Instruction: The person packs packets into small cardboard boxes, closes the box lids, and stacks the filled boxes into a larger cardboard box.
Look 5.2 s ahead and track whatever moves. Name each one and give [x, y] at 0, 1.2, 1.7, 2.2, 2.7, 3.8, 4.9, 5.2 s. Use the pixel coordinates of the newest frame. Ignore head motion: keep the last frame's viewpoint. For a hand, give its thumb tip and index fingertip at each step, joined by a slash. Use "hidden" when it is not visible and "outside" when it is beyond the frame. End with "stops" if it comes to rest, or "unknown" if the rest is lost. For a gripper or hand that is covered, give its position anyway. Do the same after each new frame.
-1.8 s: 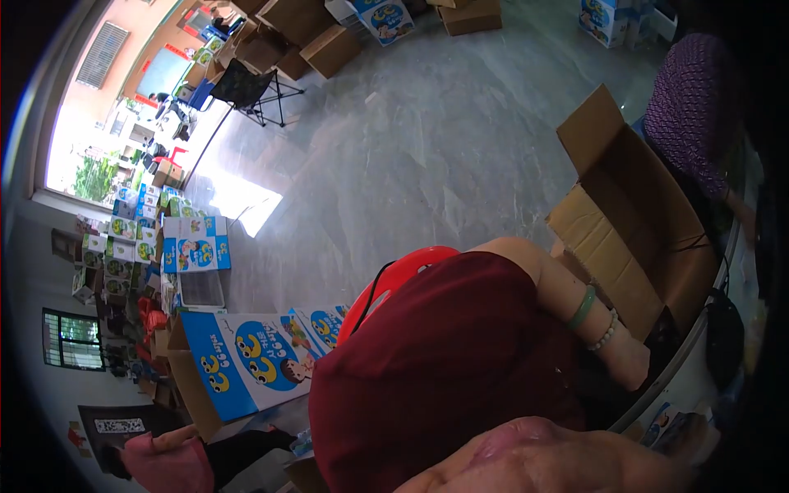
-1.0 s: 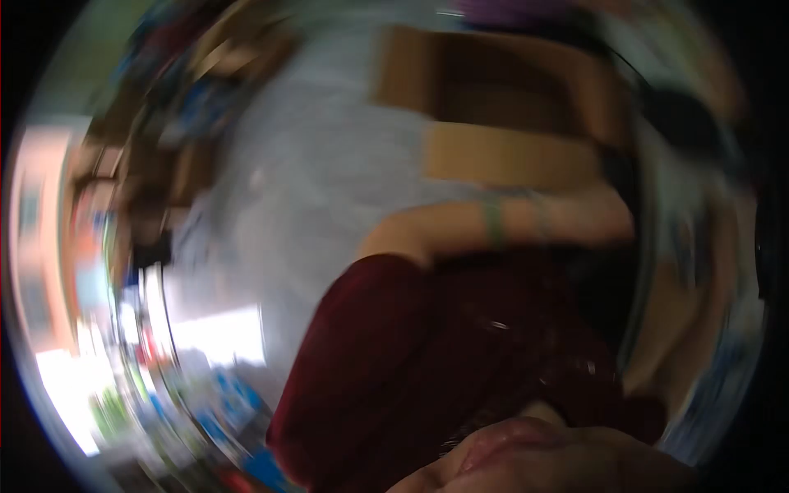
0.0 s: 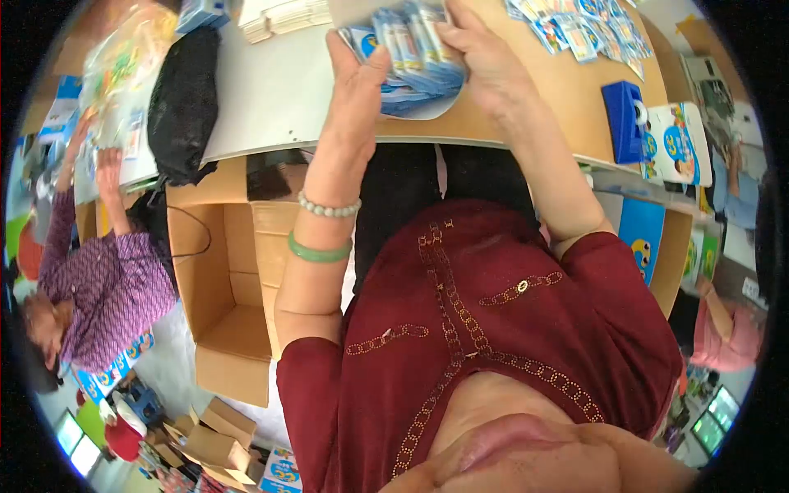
small blue and white printed box: [404, 59] [426, 52] [434, 61] [438, 65] [446, 66] [438, 69] [433, 79] [432, 64]
left hand: [385, 47]/[350, 22] [481, 61]/[474, 49] [386, 34]/[386, 21] [398, 43]/[402, 11] [442, 114]/[449, 63] [439, 104]/[438, 46] [404, 98]/[426, 65] [413, 105]/[412, 81]
right hand: [440, 28]/[424, 4] [461, 41]/[458, 27] [470, 42]/[458, 15] [473, 35]/[456, 26] [510, 104]/[485, 63] [456, 92]/[446, 45] [481, 97]/[461, 67] [475, 99]/[468, 66]

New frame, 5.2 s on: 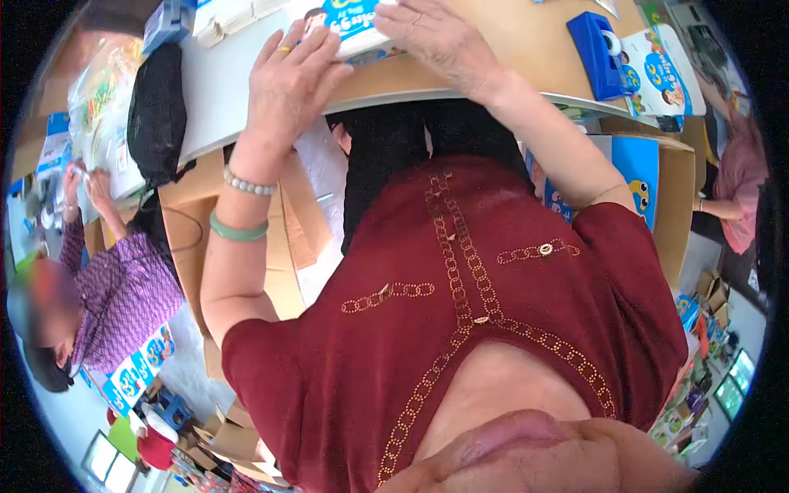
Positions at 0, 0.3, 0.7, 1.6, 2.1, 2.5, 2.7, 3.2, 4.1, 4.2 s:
small blue and white printed box: [355, 25] [374, 5] [375, 10] [385, 8] [380, 9] [378, 12] [378, 8] [371, 6] stops
left hand: [342, 67]/[334, 44] [383, 49]/[374, 0] [396, 31]/outside [408, 20]/outside [403, 20]/outside [390, 26]/outside [385, 30]/[370, 1] [375, 33]/[366, 18] [384, 28]/[377, 19] [384, 29]/[374, 22]
right hand: [401, 47]/[382, 16] [410, 42]/[398, 23] [563, 52]/[566, 34] [623, 80]/[627, 86] [627, 91]/[624, 84] [612, 96]/[611, 98] [595, 107]/[591, 110] [375, 23]/[379, 32] [398, 33]/[405, 39] [411, 38]/[417, 41]

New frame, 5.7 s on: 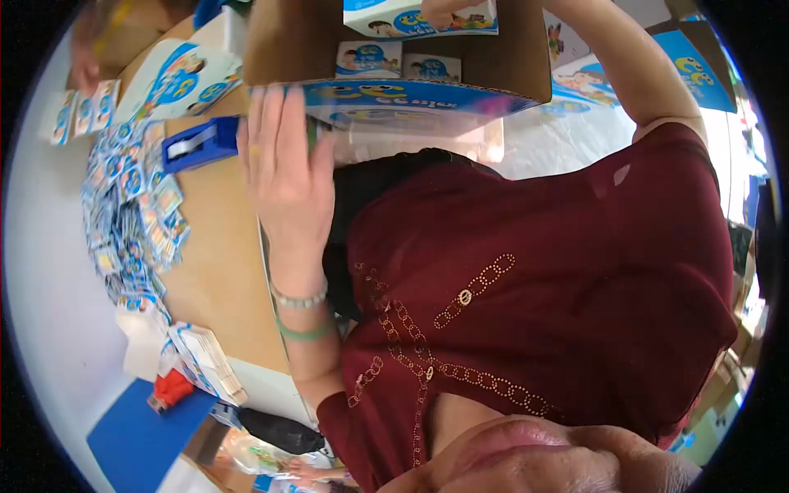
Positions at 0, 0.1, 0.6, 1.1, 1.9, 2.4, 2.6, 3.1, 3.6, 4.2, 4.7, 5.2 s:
small blue and white printed box: [419, 16] [421, 26] [428, 62] [440, 104] hidden hidden hidden hidden hidden hidden hidden hidden
small printed box with white lid: [144, 333] [144, 333] [144, 333] [144, 333] [144, 333] [144, 333] [144, 333] [155, 335] [212, 358] [230, 380] stops
stack of blue and white packets: hidden hidden hidden hidden hidden hidden hidden hidden hidden [148, 221] [170, 272] [213, 323]
left hand: [315, 132]/[292, 97] [338, 96]/[332, 60] [328, 99]/[330, 81] [324, 110]/[321, 95] [164, 452]/[136, 460] outside outside [237, 468]/[229, 484] [221, 379]/[210, 384] [246, 435]/[244, 444] [196, 309]/[187, 308] [210, 322]/[204, 317]
right hand: [444, 16]/outside [444, 29]/outside [447, 81]/[412, 50] [445, 98]/[438, 87] [312, 69]/[321, 51] [142, 141]/[114, 127] [132, 228]/[118, 235] [156, 335]/[147, 343] [240, 355]/[238, 353] [162, 246]/[150, 239] [153, 281]/[156, 272] [181, 205]/[165, 192]

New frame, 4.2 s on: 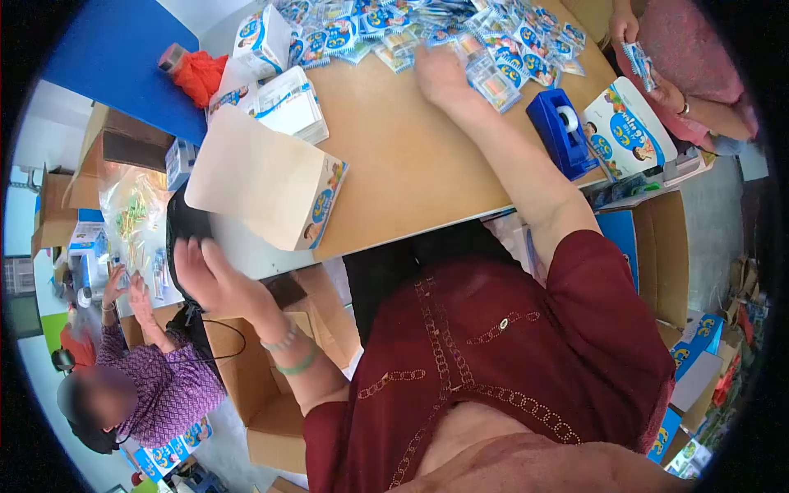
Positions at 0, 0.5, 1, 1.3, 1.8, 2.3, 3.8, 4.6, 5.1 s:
stack of blue and white packets: [454, 47] [439, 96] [376, 161] [381, 166] [374, 172] [394, 163] [368, 168] [395, 179] [405, 169]
a few blue and white packets: hidden hidden [490, 87] [488, 102] [462, 117] [417, 140] hidden hidden hidden
blue and white packet: hidden [471, 147] [471, 147] [471, 147] [435, 160] hidden hidden hidden hidden
small bunch of packets: hidden hidden hidden hidden hidden hidden [439, 89] [425, 176] hidden
left hand: [210, 245]/[186, 241] [409, 142]/[390, 120] [380, 158]/[378, 145] [380, 161]/[381, 148] [373, 171]/[373, 152] [400, 165]/[390, 140] [361, 160]/[358, 150] [371, 162]/[380, 153] [391, 154]/[397, 143]
right hand: [422, 64]/[426, 47] [437, 75]/[426, 70] [485, 97]/[501, 80] [480, 98]/[493, 91] [461, 120]/[462, 94] [400, 136]/[397, 110] [432, 84]/[440, 62] [409, 169]/[420, 131] [396, 159]/[408, 137]

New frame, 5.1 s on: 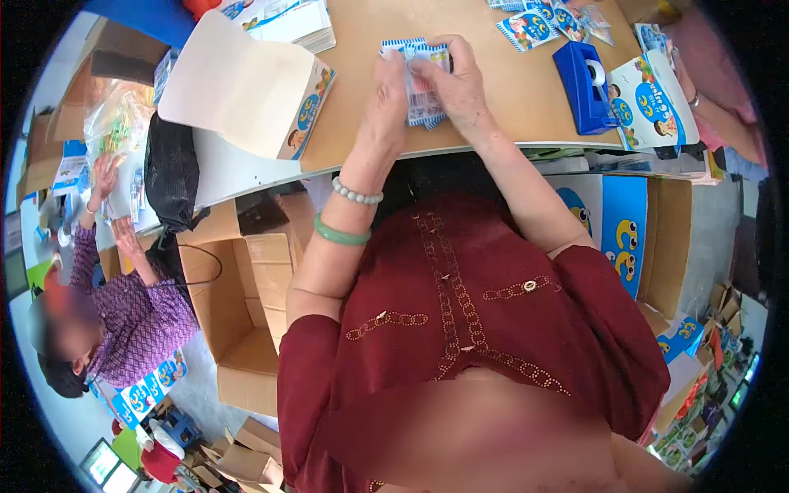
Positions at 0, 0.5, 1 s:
stack of blue and white packets: [417, 81] [402, 67] [407, 79]
left hand: [404, 62]/[412, 54] [422, 93]/[394, 58] [411, 85]/[406, 62]
right hand: [408, 70]/[424, 51] [411, 88]/[413, 38] [431, 59]/[431, 40]

